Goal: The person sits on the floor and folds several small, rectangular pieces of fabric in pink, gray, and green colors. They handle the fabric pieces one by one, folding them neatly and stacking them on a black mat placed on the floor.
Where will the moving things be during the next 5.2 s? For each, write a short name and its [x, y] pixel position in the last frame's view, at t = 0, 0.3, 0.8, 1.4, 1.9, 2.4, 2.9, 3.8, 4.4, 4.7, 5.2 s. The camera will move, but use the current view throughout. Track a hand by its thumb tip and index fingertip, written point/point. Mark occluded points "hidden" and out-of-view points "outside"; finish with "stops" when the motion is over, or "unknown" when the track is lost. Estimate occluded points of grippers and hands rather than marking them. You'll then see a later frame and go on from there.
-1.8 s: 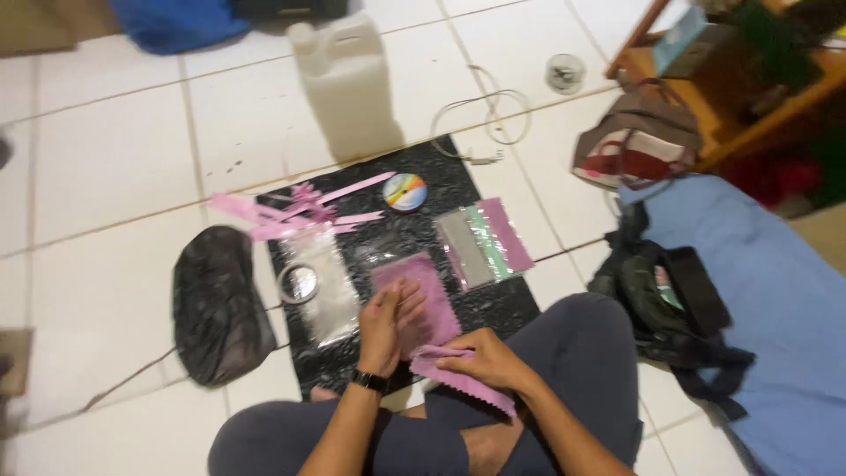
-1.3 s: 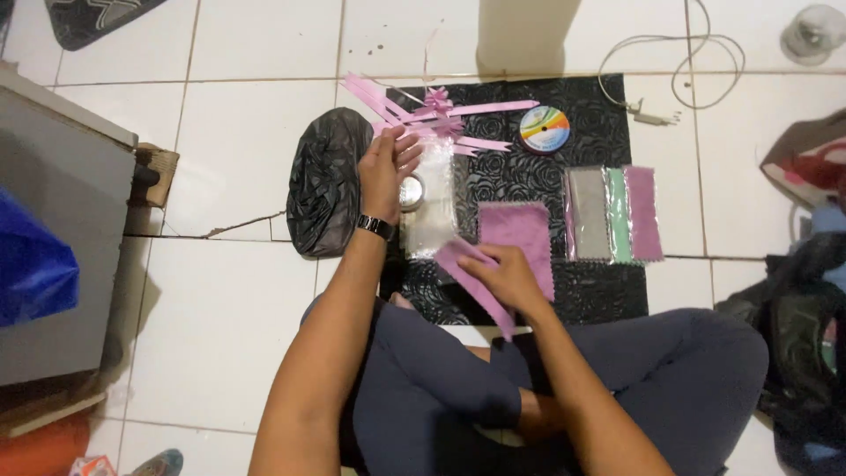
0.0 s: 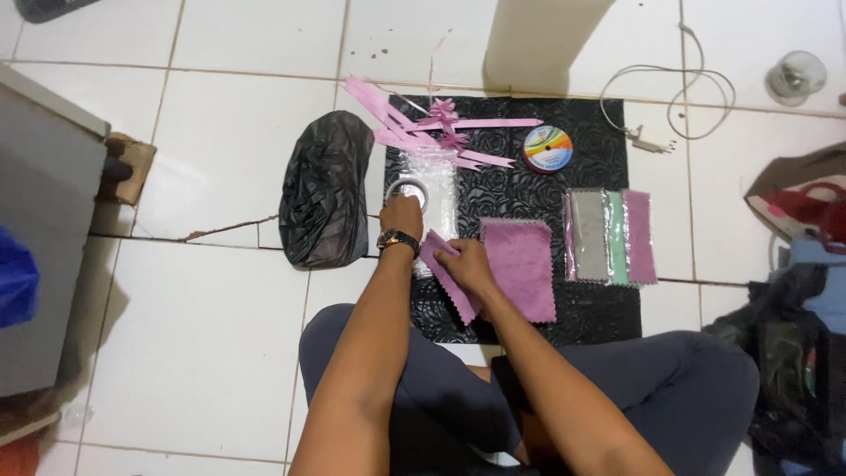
pink and gray zigzag-edged cloth: [449, 275] [487, 263] [526, 272] [523, 278] [521, 261] [520, 261] [520, 267] [539, 261] stops
gray and pink zigzag-edged cloth: [588, 235] [588, 235] [588, 235] [588, 235] [588, 235] [588, 235] [588, 235] [601, 229] [524, 261] [533, 265] [548, 276]
clear plastic sleeve: [588, 235] [588, 235] [588, 235] [588, 235] [588, 235] [588, 235] [588, 235] [602, 223] [526, 251] [533, 258] [547, 265]
left hand: [410, 213]/[412, 216] [447, 195]/[440, 200] [534, 260]/[530, 257] [518, 256]/[515, 259] [505, 260]/[490, 256] [497, 243]/[485, 247] [491, 234]/[487, 227] [552, 256]/[543, 237] [537, 265]/[519, 272] [545, 264]/[527, 274] [554, 273]/[533, 292]
right hand: [437, 259]/[439, 258] [485, 250]/[485, 247] [545, 240]/[567, 230] [550, 274]/[549, 270] [551, 275]/[548, 272] [542, 272]/[550, 273] [545, 254]/[551, 244] [595, 265]/[594, 263] [839, 370]/outside [824, 372]/outside [838, 349]/outside

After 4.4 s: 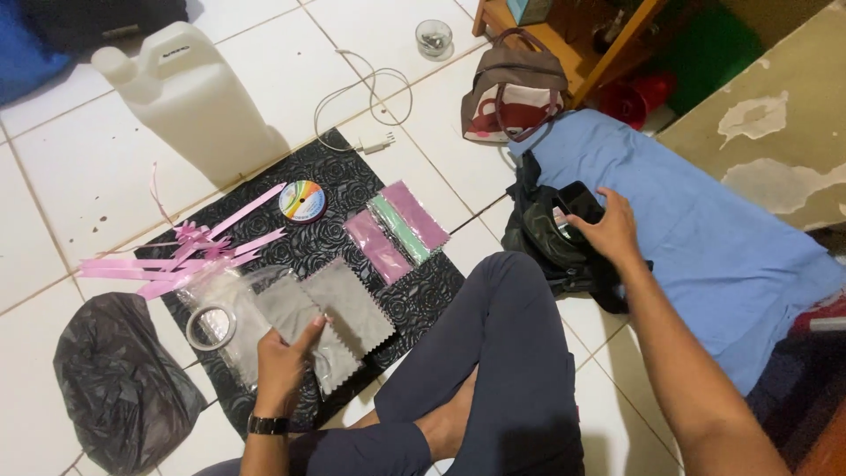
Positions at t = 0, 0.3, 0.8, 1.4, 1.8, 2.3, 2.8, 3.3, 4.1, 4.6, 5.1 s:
gray and pink zigzag-edged cloth: [307, 328] [315, 326] [335, 322] [378, 343] [378, 349] [383, 361] [388, 369] [382, 363] [399, 340] [400, 303] [474, 251]
clear plastic sleeve: [301, 320] [310, 320] [327, 316] [379, 328] [380, 335] [392, 342] [391, 355] [388, 352] [389, 351] [370, 351] [308, 308]
left hand: [319, 322]/[314, 338] [324, 316]/[320, 334] [337, 317]/[337, 343] [379, 335]/[379, 348] [383, 342]/[373, 357] [392, 349]/[384, 365] [396, 360]/[398, 365] [394, 355]/[399, 353] [392, 345]/[395, 347] [377, 343]/[369, 359] [332, 319]/[337, 302]
right hand: [572, 220]/[601, 189] [574, 224]/[602, 189] [536, 218]/[546, 198] [385, 280]/[386, 267] [413, 270]/[411, 246] [437, 300]/[430, 301] [429, 329]/[417, 332] [418, 333]/[413, 329] [422, 320]/[423, 317] [426, 277]/[428, 265] [446, 230]/[454, 228]

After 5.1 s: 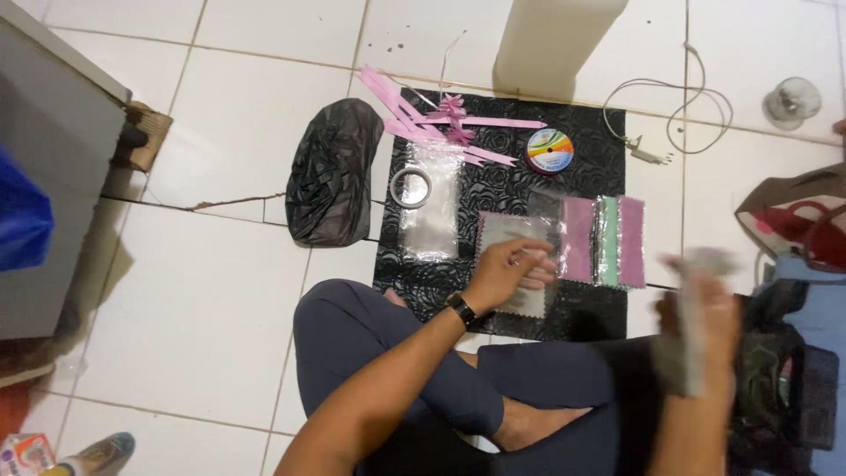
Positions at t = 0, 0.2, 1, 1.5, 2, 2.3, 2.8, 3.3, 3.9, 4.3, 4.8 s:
gray and pink zigzag-edged cloth: [695, 317] [547, 317] [478, 278] [512, 253] [455, 262] [448, 255] [439, 253] [499, 253] [540, 280] [527, 277] [510, 243]
clear plastic sleeve: [543, 235] [522, 215] [443, 169] [432, 156] [404, 154] [425, 195] stops
left hand: [539, 258]/[550, 248] [517, 229]/[527, 219] [452, 170]/[458, 157] [447, 160]/[448, 146] [383, 117]/[381, 108] [419, 197]/[418, 190] [420, 201]/[421, 202] [493, 214]/[489, 212] [507, 264]/[509, 260] [498, 267]/[487, 256] [479, 244]/[470, 235]
right hand: [686, 277]/[686, 280] [534, 295]/[542, 299] [487, 259]/[486, 261] [524, 228]/[527, 233] [455, 246]/[462, 243] [449, 236]/[457, 235] [444, 235]/[450, 235] [522, 229]/[526, 233] [532, 261]/[534, 261] [537, 272]/[540, 260] [523, 249]/[530, 241]

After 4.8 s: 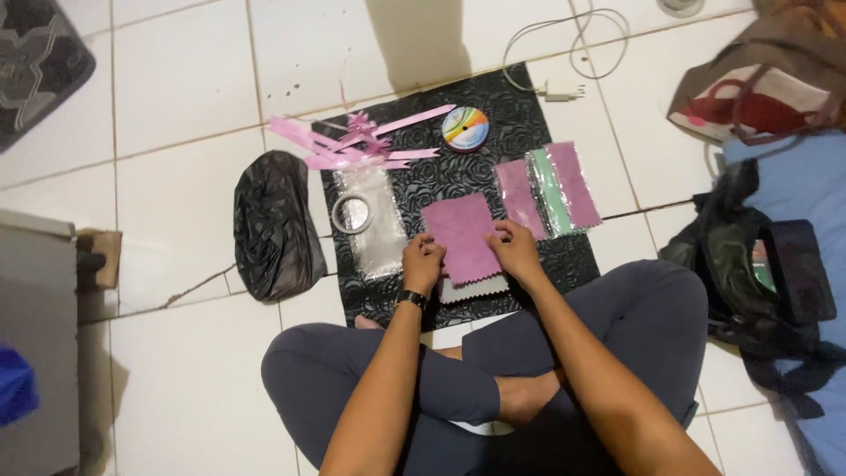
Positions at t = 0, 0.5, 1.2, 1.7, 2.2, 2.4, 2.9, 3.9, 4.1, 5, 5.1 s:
gray and pink zigzag-edged cloth: [464, 238] [465, 254] [463, 251] [453, 253] stops
pink and gray zigzag-edged cloth: [574, 184] [574, 184] [574, 184] [574, 184] [566, 175] [569, 170] [492, 286] [485, 315] [488, 318] [508, 308] [528, 287]
clear plastic sleeve: [574, 184] [574, 184] [574, 184] [574, 184] [566, 175] [569, 170] [489, 270] [500, 303] [500, 308] [485, 321] [482, 319]
left hand: [444, 247]/[435, 241] [444, 247]/[432, 243] [443, 252]/[430, 244] [489, 244]/[483, 221] [498, 248]/[485, 217] [492, 246]/[481, 218] [492, 251]/[506, 254] [499, 327]/[489, 317] [500, 334]/[491, 321] [489, 333]/[472, 329] [488, 330]/[477, 327]
right hand: [485, 236]/[491, 225] [481, 233]/[487, 228] [492, 263]/[500, 249] [544, 228]/[546, 221] [560, 204]/[578, 197] [577, 191]/[579, 195] [522, 298]/[510, 295] [551, 286]/[540, 277] [538, 296]/[521, 286] [551, 296]/[545, 286] [586, 268]/[581, 253]

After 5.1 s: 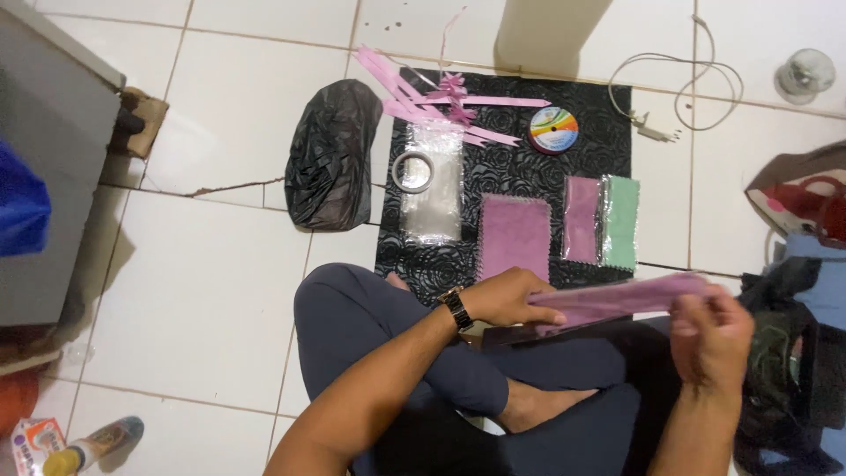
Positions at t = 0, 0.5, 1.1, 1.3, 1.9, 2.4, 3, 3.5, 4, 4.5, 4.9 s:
pink and gray zigzag-edged cloth: [619, 297] [664, 320] [560, 303] [546, 290] [558, 267] [490, 210] [455, 248] [491, 246] [526, 266] [533, 263] [534, 266]
clear plastic sleeve: [562, 311] [556, 214] [560, 198] [531, 201] [540, 214] [480, 144] [438, 182] stops
left hand: [559, 323]/[540, 316] [548, 246]/[563, 247] [524, 177]/[546, 161] [466, 200]/[465, 174] [471, 211]/[461, 187] [420, 200]/[413, 188] [416, 190]/[418, 187] [460, 182]/[460, 189] [524, 250]/[517, 243] [531, 269]/[526, 255] [532, 276]/[522, 266]
right hand: [682, 302]/[680, 286] [650, 293]/[644, 284] [547, 277]/[552, 264] [542, 261]/[547, 249] [552, 238]/[559, 229] [480, 187]/[483, 175] [447, 224]/[450, 222] [500, 224]/[500, 225] [545, 239]/[557, 238] [540, 262]/[534, 260] [536, 262]/[532, 262]

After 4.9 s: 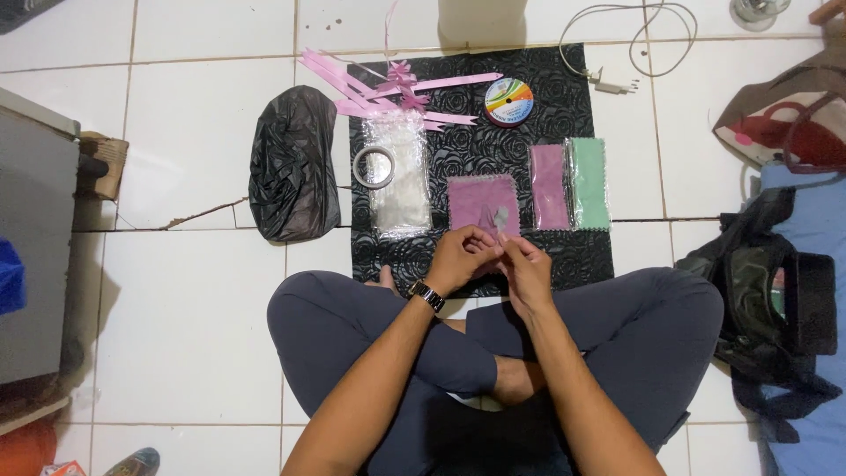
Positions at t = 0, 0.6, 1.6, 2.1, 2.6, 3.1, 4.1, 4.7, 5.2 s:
pink and gray zigzag-edged cloth: [500, 245] [497, 256] [486, 235] [483, 235] [483, 231] [497, 221] stops
pink cloth in clear sleeve: [549, 186] [549, 186] [549, 186] [549, 186] [549, 186] [556, 188] [527, 259] [546, 293] [552, 294]
left hand: [500, 255]/[491, 247] [493, 236]/[489, 232] [465, 222]/[454, 215] [459, 209]/[457, 194] [456, 222]/[435, 192] [518, 247]/[517, 215] [552, 241]/[542, 252] [560, 277]/[542, 285] [559, 288]/[552, 280]
right hand: [501, 241]/[498, 241] [517, 236]/[513, 235] [510, 218]/[517, 215] [507, 208]/[513, 202] [510, 246]/[518, 242] [551, 220]/[558, 216] [570, 272]/[550, 269] [610, 242]/[616, 233] [642, 252]/[633, 250]

